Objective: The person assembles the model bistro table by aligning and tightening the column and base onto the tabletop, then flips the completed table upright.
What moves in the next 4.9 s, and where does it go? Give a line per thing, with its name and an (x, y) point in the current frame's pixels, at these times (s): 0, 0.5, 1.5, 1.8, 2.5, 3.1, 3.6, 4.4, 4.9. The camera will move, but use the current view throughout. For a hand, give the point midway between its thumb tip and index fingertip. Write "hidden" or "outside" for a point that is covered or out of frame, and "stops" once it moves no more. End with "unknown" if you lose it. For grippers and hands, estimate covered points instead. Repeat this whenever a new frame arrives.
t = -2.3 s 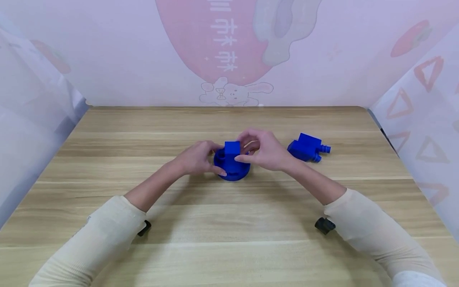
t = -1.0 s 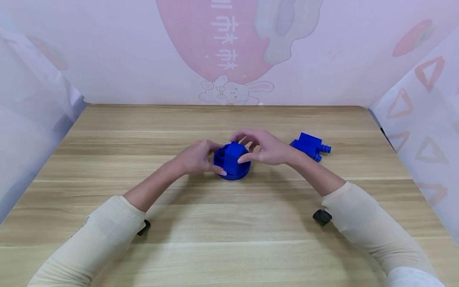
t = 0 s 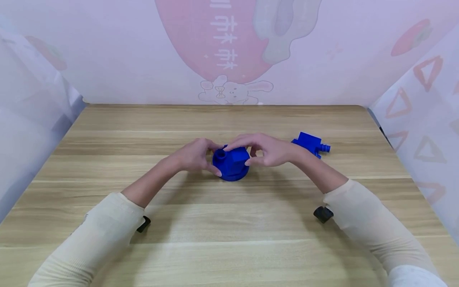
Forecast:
blue square leg with threaded tip: (237, 162) (236, 163) (230, 167) (228, 163) (225, 161) (232, 159) (236, 160) (236, 163) (233, 166)
right hand: (226, 157) (226, 160) (219, 165) (221, 164) (214, 157) (227, 158) (226, 157) (223, 159) (223, 167)

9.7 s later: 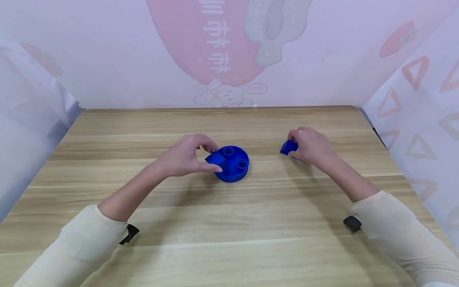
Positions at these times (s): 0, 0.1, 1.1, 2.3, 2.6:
blue square leg with threaded tip: (293, 149) (292, 149) (292, 145) (285, 148) (275, 147)
left hand: (211, 161) (211, 161) (204, 152) stops
right hand: (281, 148) (281, 147) (281, 145) (276, 145) (266, 142)

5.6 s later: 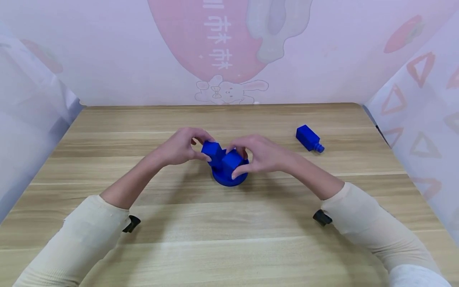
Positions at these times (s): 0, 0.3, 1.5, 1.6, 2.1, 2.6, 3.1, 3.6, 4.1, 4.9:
right hand: (222, 166) (225, 163) (235, 163) (234, 164) (231, 165) (228, 172) (225, 173) (224, 165) (217, 164) (228, 161)

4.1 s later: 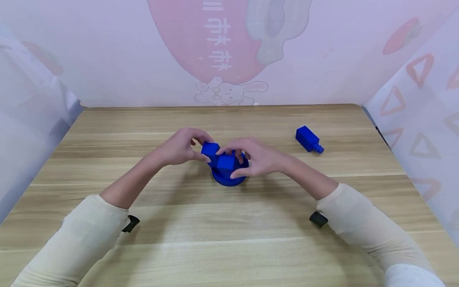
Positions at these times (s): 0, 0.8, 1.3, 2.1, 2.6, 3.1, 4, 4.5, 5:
blue square leg with threaded tip: (227, 167) (235, 163) (237, 164) (240, 169) (236, 172) stops
right hand: (216, 165) (227, 161) (227, 161) (228, 167) (229, 171) stops

